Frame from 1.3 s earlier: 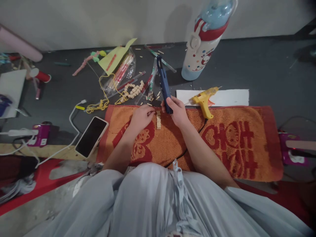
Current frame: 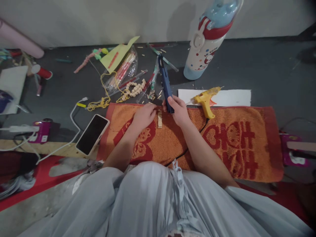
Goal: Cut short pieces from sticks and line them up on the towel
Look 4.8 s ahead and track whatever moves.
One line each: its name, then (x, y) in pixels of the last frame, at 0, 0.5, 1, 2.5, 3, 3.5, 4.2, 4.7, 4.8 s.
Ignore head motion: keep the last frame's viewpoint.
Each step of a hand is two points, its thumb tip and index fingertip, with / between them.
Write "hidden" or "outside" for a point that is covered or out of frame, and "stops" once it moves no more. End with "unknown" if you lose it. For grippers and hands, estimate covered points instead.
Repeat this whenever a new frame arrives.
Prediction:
thin wooden stick: (155, 108) (153, 107) (155, 121) hidden (159, 131) hidden hidden hidden hidden
left hand: (155, 111)/(158, 110) (154, 107)/(154, 107) (158, 121)/(156, 121) (159, 133)/(162, 132) (159, 134)/(155, 136) (162, 135)/(163, 134) stops

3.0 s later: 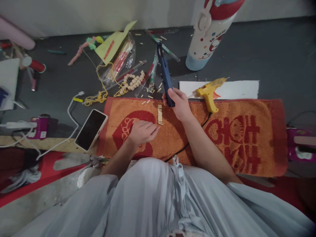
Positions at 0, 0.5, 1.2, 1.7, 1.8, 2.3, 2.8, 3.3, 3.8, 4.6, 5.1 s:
blue cutting pliers: (166, 76) (166, 76) (166, 76) (166, 77) (166, 76) (165, 76) (165, 76) (166, 76) (166, 77) (164, 80) (158, 83)
thin wooden stick: (159, 126) hidden hidden hidden hidden hidden hidden (160, 124) (160, 123) (142, 61) (145, 68)
left hand: (158, 129)/(154, 131) (162, 130)/(162, 129) (160, 130)/(162, 127) (160, 129)/(161, 127) (160, 129)/(162, 127) (161, 129)/(164, 125) (160, 130)/(163, 126) (157, 127)/(158, 124) (158, 126)/(158, 124) (143, 61)/(145, 62) (145, 66)/(146, 68)
right hand: (169, 89)/(166, 97) (170, 89)/(167, 97) (169, 89)/(167, 97) (170, 89)/(167, 97) (169, 89)/(167, 97) (170, 89)/(166, 98) (169, 88)/(166, 97) (170, 88)/(166, 98) (170, 89)/(167, 98) (165, 93)/(162, 96) (160, 103)/(161, 89)

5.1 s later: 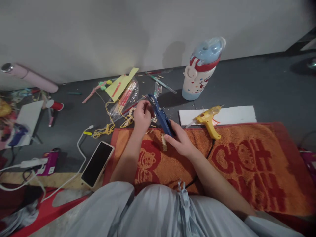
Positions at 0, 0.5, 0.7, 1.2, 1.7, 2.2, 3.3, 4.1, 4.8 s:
right hand: (165, 136)/(165, 121) (165, 136)/(167, 120) (165, 135)/(168, 120) (168, 133)/(168, 120) (169, 131)/(168, 120) (170, 130)/(167, 122) (171, 132)/(168, 133) (171, 131)/(166, 128) (168, 135)/(168, 121)

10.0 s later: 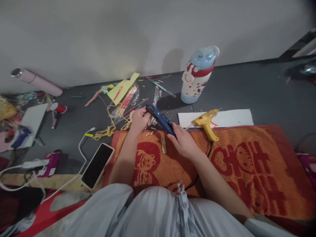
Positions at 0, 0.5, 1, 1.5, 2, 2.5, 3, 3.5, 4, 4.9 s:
right hand: (168, 134)/(168, 124) (172, 131)/(167, 130) (173, 133)/(172, 139) (172, 133)/(169, 137) (168, 136)/(167, 124) stops

